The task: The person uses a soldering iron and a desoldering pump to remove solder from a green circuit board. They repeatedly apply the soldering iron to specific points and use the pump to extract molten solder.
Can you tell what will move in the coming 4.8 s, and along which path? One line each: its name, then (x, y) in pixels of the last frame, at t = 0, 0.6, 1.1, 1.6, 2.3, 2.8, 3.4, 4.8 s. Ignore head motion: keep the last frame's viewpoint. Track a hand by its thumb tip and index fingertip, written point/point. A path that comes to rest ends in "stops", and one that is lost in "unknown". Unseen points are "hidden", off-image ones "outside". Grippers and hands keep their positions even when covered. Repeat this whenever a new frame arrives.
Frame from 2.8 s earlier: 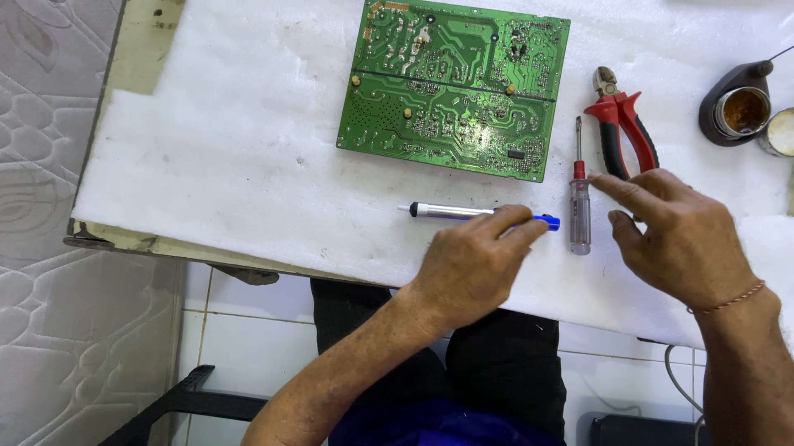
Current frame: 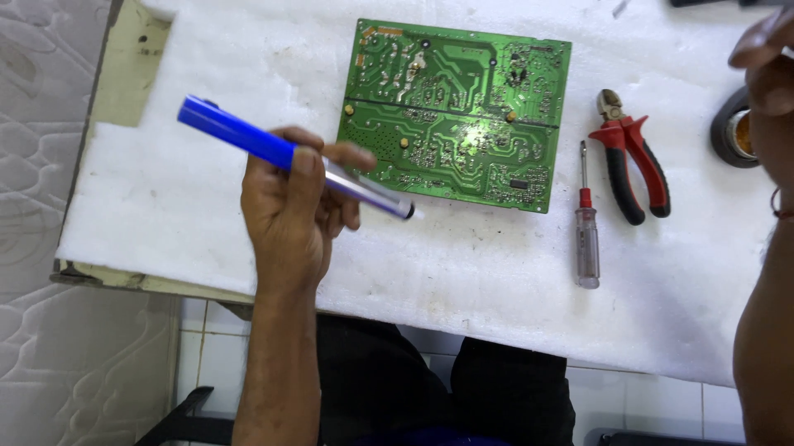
blue and silver desoldering pump: (298, 159) (419, 75) (393, 94) (382, 47) (288, 94) (320, 130) (357, 52) (395, 59)
gray soldering iron: hidden (667, 137) (678, 109) (653, 117) (658, 53) (609, 89) (658, 105) (628, 129)
left hand: (307, 150)/(316, 153) (441, 73)/(439, 53) (425, 68)/(407, 82) (386, 25)/(409, 28) (327, 87)/(302, 112) (356, 128)/(331, 154) (357, 0)/(393, 14) (392, 39)/(416, 44)
right hand: (789, 89)/(758, 98) (720, 120)/(694, 122) (722, 87)/(699, 83) (693, 89)/(677, 108) (713, 75)/(685, 45) (619, 99)/(599, 65) (725, 90)/(669, 89) (614, 126)/(607, 113)

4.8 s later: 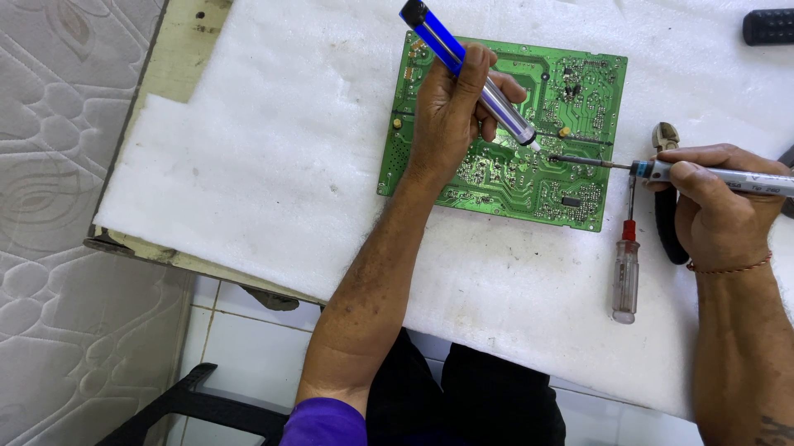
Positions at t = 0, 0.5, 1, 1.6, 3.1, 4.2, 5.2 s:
blue and silver desoldering pump: (473, 77) (476, 77) (486, 83) (478, 82) (481, 91) (503, 103) (461, 102)
left hand: (476, 57)/(494, 64) (488, 59)/(499, 70) (501, 66)/(508, 52) (480, 59)/(498, 55) (484, 67)/(484, 60) (528, 99)/(513, 83) (456, 82)/(456, 73)

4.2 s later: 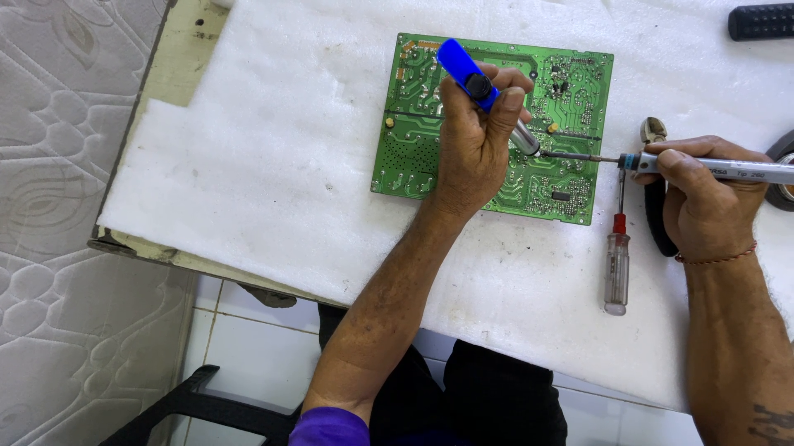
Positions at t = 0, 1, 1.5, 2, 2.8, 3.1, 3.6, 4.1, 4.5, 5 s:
blue and silver desoldering pump: (489, 99) (448, 100) (453, 101) (458, 99) stops
gray soldering iron: (682, 166) (677, 167) (651, 237) (625, 262) (609, 270) (615, 262) (656, 232) (671, 220) (672, 217) (636, 246)
left hand: (511, 95)/(498, 80) (442, 79)/(443, 72) (452, 83)/(452, 73) (463, 84)/(458, 72) stops
right hand: (661, 154)/(655, 150) (665, 159)/(656, 154) (616, 213)/(623, 202) (590, 233)/(599, 221) (576, 234)/(577, 224) (585, 234)/(586, 224) (625, 210)/(632, 195) (648, 199)/(648, 185) (651, 197)/(650, 180) (599, 217)/(610, 213)

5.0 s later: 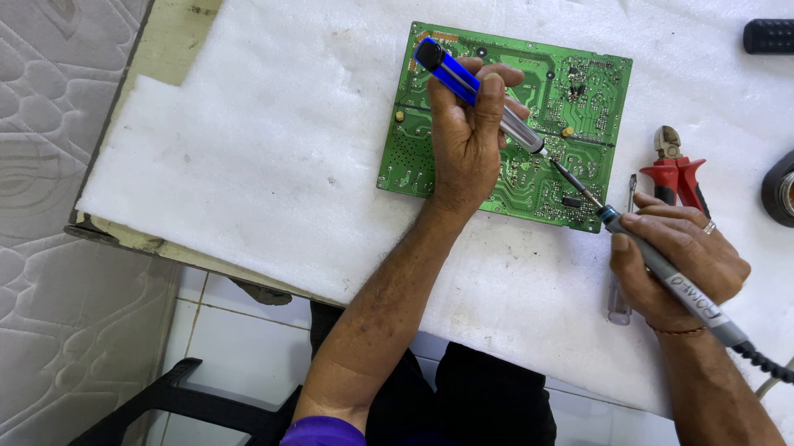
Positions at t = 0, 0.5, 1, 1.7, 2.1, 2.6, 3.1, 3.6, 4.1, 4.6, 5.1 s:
blue and silver desoldering pump: (483, 99) (484, 94) (484, 95) (468, 114) (471, 113) (486, 110) (505, 166) (590, 153) (571, 144) (501, 104) (480, 92)
gray soldering iron: (654, 260) (616, 281) (673, 240) (675, 248) (673, 247) (675, 245) (671, 249) (679, 254) (681, 254) (678, 247) (669, 248)
left hand: (490, 84)/(484, 70) (493, 86)/(482, 71) (498, 86)/(481, 70) (413, 49)/(488, 106) (463, 70)/(494, 74) (499, 70)/(497, 69) (490, 133)/(500, 135) (616, 132)/(603, 130) (588, 121)/(581, 117) (511, 79)/(508, 76) (501, 76)/(485, 68)
right hand: (617, 228)/(627, 224) (586, 248)/(590, 235) (641, 214)/(648, 205) (633, 222)/(645, 210) (637, 220)/(647, 208) (637, 218)/(646, 207) (637, 229)/(635, 211) (628, 225)/(642, 210) (628, 225)/(640, 215) (632, 226)/(647, 209) (626, 224)/(642, 211)

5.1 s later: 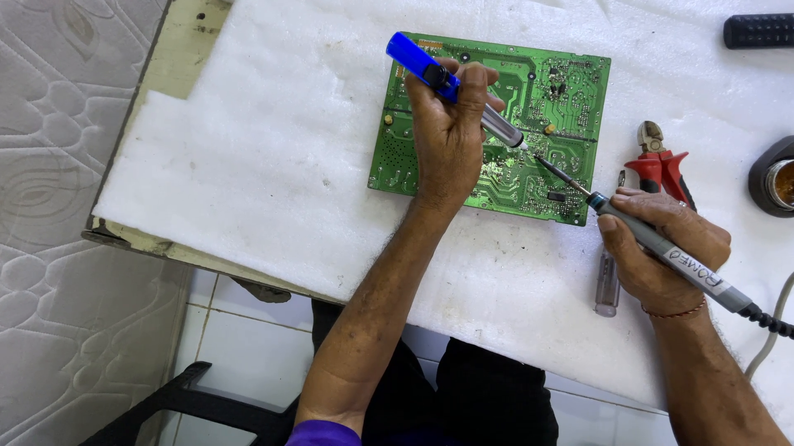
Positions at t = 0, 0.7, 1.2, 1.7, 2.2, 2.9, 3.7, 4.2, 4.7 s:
blue and silver desoldering pump: (457, 92) (472, 97) stops
gray soldering iron: (645, 235) (645, 238) (644, 239) (639, 238) (659, 228) (656, 228) (667, 221) (663, 220) (654, 221)
left hand: (474, 76)/(461, 70) (492, 88)/(477, 73) (484, 90)/(470, 76) stops
right hand: (604, 214)/(619, 201) (602, 210)/(625, 209) (604, 212)/(626, 207) (596, 216)/(620, 210) (619, 195)/(631, 197) (614, 204)/(632, 200) (624, 191)/(637, 189) (619, 190)/(632, 190) (607, 194)/(629, 195)

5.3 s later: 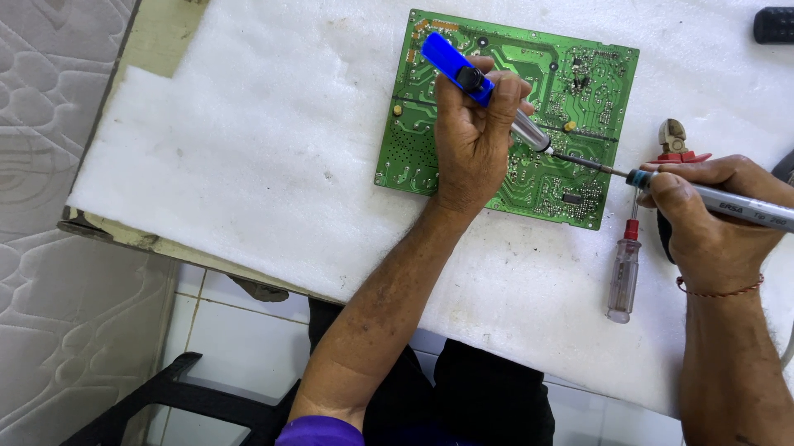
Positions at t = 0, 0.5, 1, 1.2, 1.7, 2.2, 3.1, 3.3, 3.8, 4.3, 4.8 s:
blue and silver desoldering pump: (488, 95) (490, 95) (493, 96) (496, 96) (505, 98) (479, 91) (483, 93) (486, 94) stops
gray soldering iron: (697, 196) (687, 223) (693, 217) (693, 215) (700, 212) (692, 214) (671, 247) (661, 255) (685, 226) (692, 218) (687, 225)
left hand: (507, 89)/(494, 67) (514, 92)/(497, 69) (515, 92)/(499, 69) (524, 94)/(505, 73) (531, 98)/(517, 73) (482, 77)/(475, 54) (499, 84)/(488, 60) (501, 85)/(489, 59) (503, 86)/(491, 62) stops
right hand: (660, 169)/(666, 177) (637, 193)/(663, 200) (641, 189)/(664, 194) (644, 187)/(665, 190) (655, 184)/(673, 183) (646, 181)/(667, 188) (615, 211)/(636, 204) (609, 217)/(630, 217) (634, 196)/(656, 196) (649, 179)/(661, 194) (633, 197)/(656, 195)

